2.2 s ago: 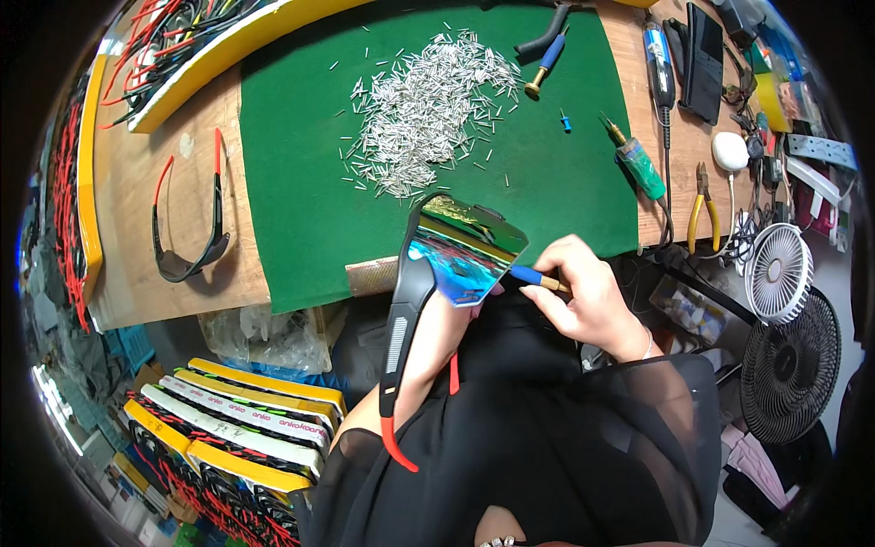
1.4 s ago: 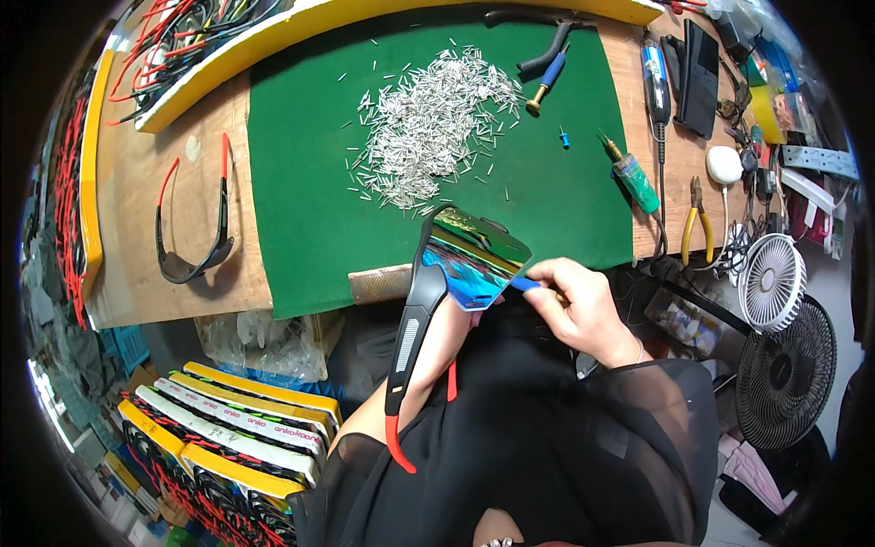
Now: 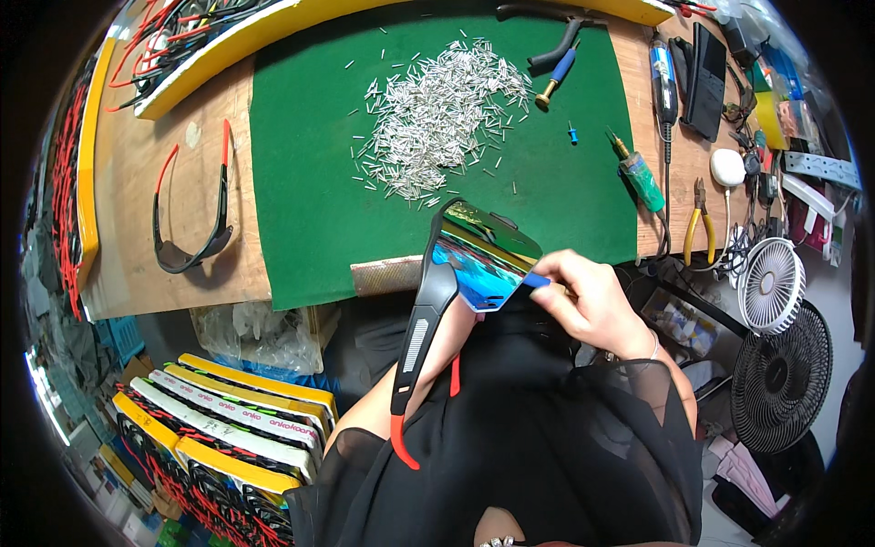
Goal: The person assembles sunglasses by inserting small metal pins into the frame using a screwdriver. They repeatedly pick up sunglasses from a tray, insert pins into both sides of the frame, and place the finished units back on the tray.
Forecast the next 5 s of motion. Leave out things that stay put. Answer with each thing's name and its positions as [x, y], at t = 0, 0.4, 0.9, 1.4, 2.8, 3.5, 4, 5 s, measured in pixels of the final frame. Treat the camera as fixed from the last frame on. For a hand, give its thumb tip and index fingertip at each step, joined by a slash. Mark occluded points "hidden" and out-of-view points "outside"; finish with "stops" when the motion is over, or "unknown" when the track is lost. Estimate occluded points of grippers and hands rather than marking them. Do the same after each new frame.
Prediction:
black and red mirrored sunglasses: [472, 263] [472, 262] [475, 261] [483, 258] [437, 266] [428, 284] [345, 262] [414, 298]
blue and brass screwdriver: [544, 283] [538, 281] [546, 285] [550, 284] [538, 306] [530, 292] [516, 123] [533, 131]
left hand: [473, 256]/[494, 284] [475, 256]/[495, 284] [478, 256]/[498, 285] [478, 258]/[494, 288] [477, 275]/[493, 296] [458, 272]/[474, 291] [408, 247]/[409, 249] [454, 265]/[477, 254]
right hand: [535, 294]/[542, 278] [536, 293]/[542, 273] [536, 292]/[542, 270] [541, 294]/[547, 266] [536, 317]/[538, 291] [500, 313]/[510, 315] [530, 141]/[531, 109] [513, 249]/[505, 242]

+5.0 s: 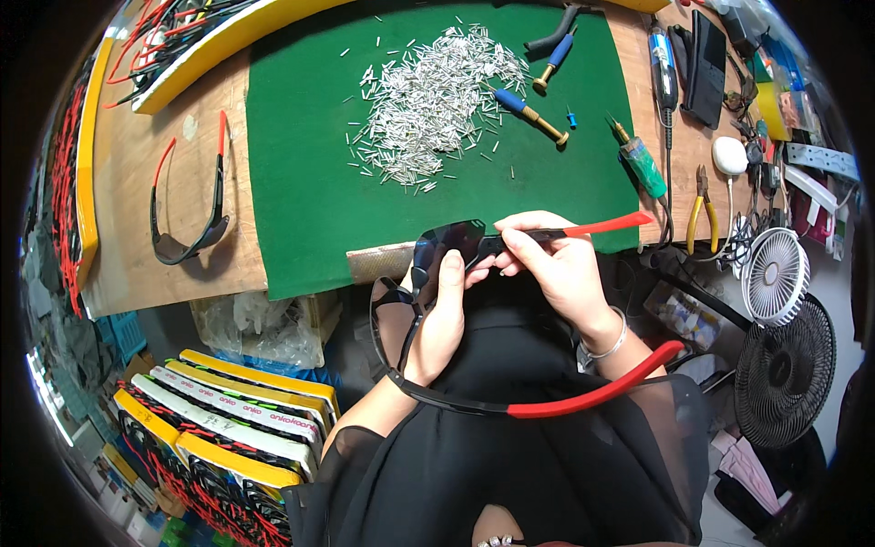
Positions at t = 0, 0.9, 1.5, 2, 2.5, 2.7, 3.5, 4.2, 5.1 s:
black and red mirrored sunglasses: [410, 287] [413, 284] [398, 266] [447, 202] [454, 208] [448, 206] [417, 203] [419, 206] [419, 198]
green corded electric screwdriver: [641, 164] [641, 164] [641, 164] [641, 164] [641, 164] [641, 164] [631, 156] [570, 205] [562, 195]
left hand: [451, 253]/[474, 241] [448, 251]/[470, 246] [457, 244]/[477, 241] [482, 261]/[492, 275] [462, 250]/[488, 264] [475, 251]/[489, 267] [460, 254]/[472, 268] [453, 242]/[462, 257] [457, 247]/[464, 262]
right hand: [511, 235]/[502, 229] [497, 231]/[489, 227] [479, 273]/[482, 232] [495, 225]/[496, 226] [507, 228]/[501, 217] [495, 240]/[494, 229] [629, 162]/[644, 141] [548, 222]/[531, 186] [538, 214]/[521, 169]

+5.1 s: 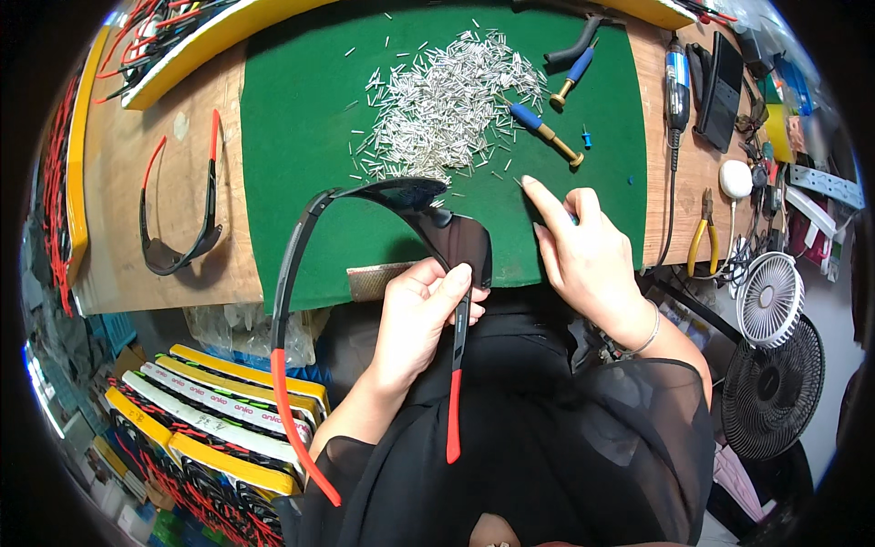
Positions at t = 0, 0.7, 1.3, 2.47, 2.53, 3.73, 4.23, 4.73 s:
black and red mirrored sunglasses: [424, 212] [429, 196] [430, 197] [449, 192] [450, 196] [429, 226] [430, 242] [367, 255]
green corded electric screwdriver: [573, 219] [536, 304] [527, 306] hidden hidden [626, 215] stops
left hand: [461, 266]/[467, 280] [460, 264]/[463, 281] [460, 261]/[463, 280] [465, 261]/[464, 286] [464, 261]/[463, 287] [431, 242]/[429, 224] [441, 255]/[430, 231] [359, 248]/[354, 222]
right hand: [544, 233]/[532, 188] [537, 312]/[496, 293] [526, 311]/[499, 290] [499, 309]/[487, 272] [497, 309]/[485, 271] [507, 346]/[492, 343] [519, 340]/[500, 340] [497, 330]/[477, 309]

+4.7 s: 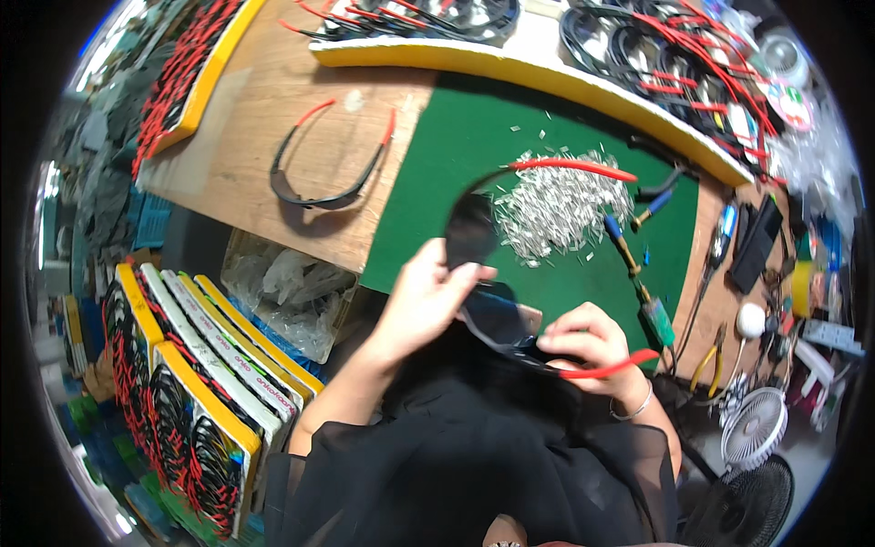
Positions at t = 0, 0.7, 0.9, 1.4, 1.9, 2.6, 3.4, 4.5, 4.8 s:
black and red mirrored sunglasses: [479, 273] [287, 165] [282, 170] outside [544, 18] stops
black and red mirrored sunglasses: [314, 196] [326, 203] [306, 213] [509, 31] [538, 46] [540, 41] [542, 34] [530, 22] [530, 22]
black and red mirrored sunglasses: [481, 14] [481, 14] [481, 14] [481, 14] [481, 14] [481, 14] [481, 14] outside outside
black and red mirrored sunglasses: [503, 19] [503, 19] [503, 19] [503, 19] [503, 19] [503, 19] [503, 19] [503, 19] outside
left hand: [475, 266]/[474, 248] [305, 168]/[304, 186] [288, 193]/[288, 183] outside [531, 16]/[514, 8] [528, 22]/[518, 7] [535, 5]/outside [534, 1]/outside outside
right hand: [545, 367]/[542, 342] [562, 311]/[563, 304] [558, 315]/[562, 308] [562, 315]/[564, 310] [567, 313]/[569, 307] [567, 311]/[569, 304] [567, 309]/[569, 302] [574, 298]/[576, 293] [574, 303]/[577, 295]

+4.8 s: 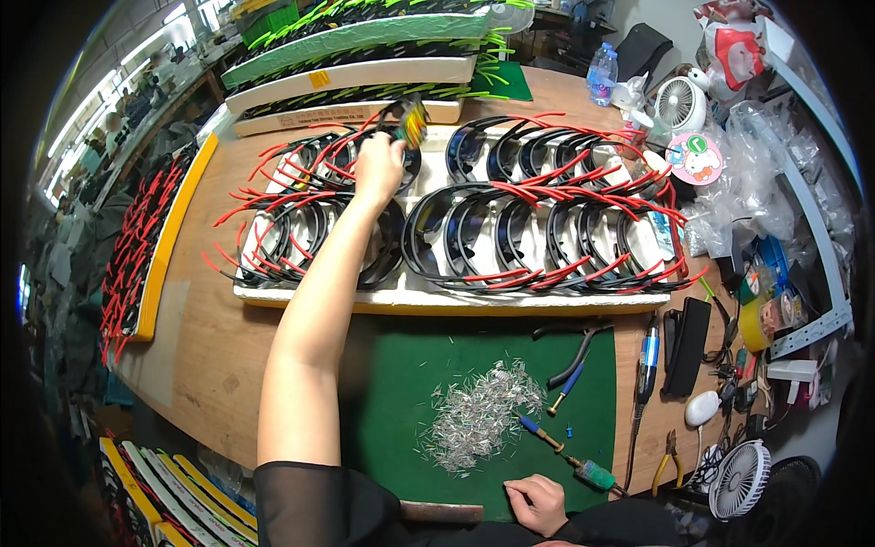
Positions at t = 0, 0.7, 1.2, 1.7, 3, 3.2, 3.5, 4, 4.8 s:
black and red mirrored sunglasses: [399, 126] [242, 378] [279, 421] [458, 542] outside outside [501, 535] [478, 534] [454, 489]
black and red mirrored sunglasses: [414, 126] [256, 341] [293, 425] [287, 411] stops
left hand: [402, 143]/[387, 142] [229, 399]/[219, 389] [261, 436]/[261, 424] [391, 531]/[398, 531] [511, 528]/[522, 517] [511, 534]/[523, 525] [496, 537]/[512, 528] [486, 525]/[496, 529] [485, 519]/[499, 523]
right hand: [507, 488]/[507, 484] [510, 480]/[509, 478] [511, 480]/[511, 478] [528, 483]/[513, 474] [506, 512]/[506, 507] [499, 524]/[497, 520] [530, 504]/[525, 498] [503, 519]/[498, 510] [551, 455]/[558, 445]

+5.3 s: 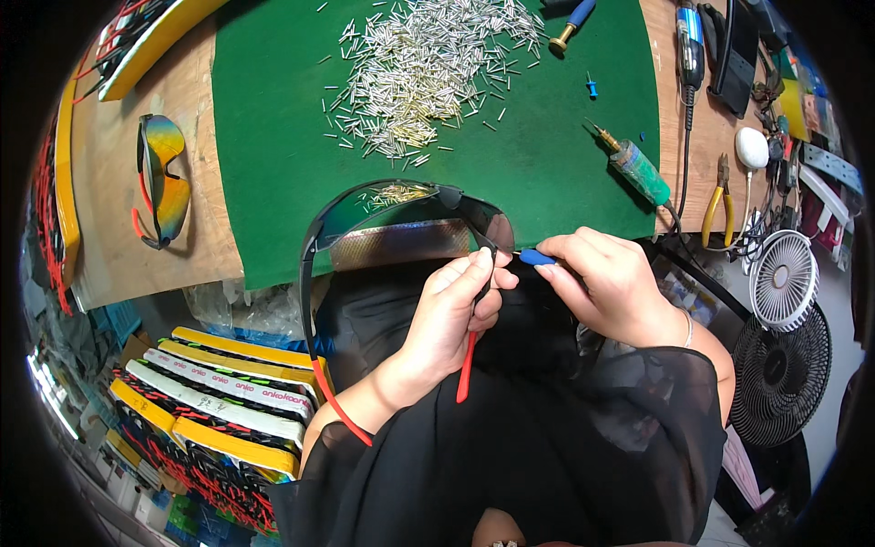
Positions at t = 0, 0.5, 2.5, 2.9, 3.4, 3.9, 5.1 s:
black and red mirrored sunglasses: [424, 208] [425, 211] [415, 283] [393, 246] [432, 233] [458, 228] [459, 218]
left hand: [481, 246]/[506, 263] [481, 253]/[505, 264] [473, 252]/[490, 247] [461, 223]/[480, 241] [472, 226]/[490, 244] [468, 231]/[483, 249] [475, 228]/[490, 249]
right hand: [548, 271]/[552, 257] [549, 274]/[551, 259] [550, 273]/[555, 261] [533, 262]/[548, 244] [536, 262]/[533, 271] [522, 285]/[537, 250] [529, 277]/[542, 264]

